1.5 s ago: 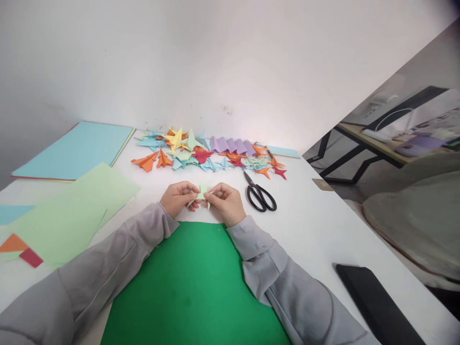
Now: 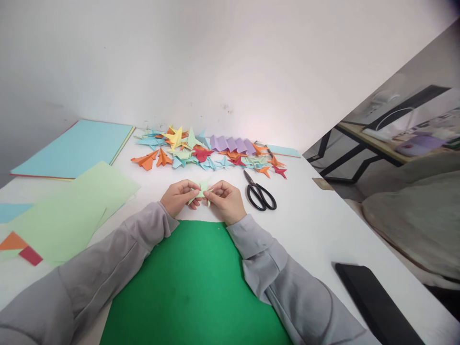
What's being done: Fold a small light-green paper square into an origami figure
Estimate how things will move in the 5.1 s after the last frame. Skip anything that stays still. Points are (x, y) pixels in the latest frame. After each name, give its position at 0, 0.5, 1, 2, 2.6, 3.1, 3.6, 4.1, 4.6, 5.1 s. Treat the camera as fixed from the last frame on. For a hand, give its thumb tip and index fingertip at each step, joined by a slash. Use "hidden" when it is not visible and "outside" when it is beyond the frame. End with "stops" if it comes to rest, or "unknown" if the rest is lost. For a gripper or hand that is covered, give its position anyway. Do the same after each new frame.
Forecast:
light-green origami figure: (202, 192) (202, 192) (202, 192) (202, 191) (201, 192) (201, 189) (201, 189) (196, 185) (198, 186) (200, 190)
left hand: (203, 192)/(199, 190) (206, 197)/(198, 190) (205, 198)/(199, 190) (206, 200)/(197, 188) (203, 200)/(199, 186) (204, 196)/(197, 184) (203, 196)/(198, 184) (200, 192)/(189, 179) (202, 192)/(191, 184) (207, 202)/(195, 189)
right hand: (203, 193)/(211, 192) (204, 193)/(210, 193) (200, 198)/(207, 189) (200, 201)/(211, 186) (201, 201)/(211, 187) (205, 192)/(207, 185) (204, 194)/(207, 180) (206, 190)/(211, 185) (201, 191)/(208, 193) (198, 191)/(203, 205)

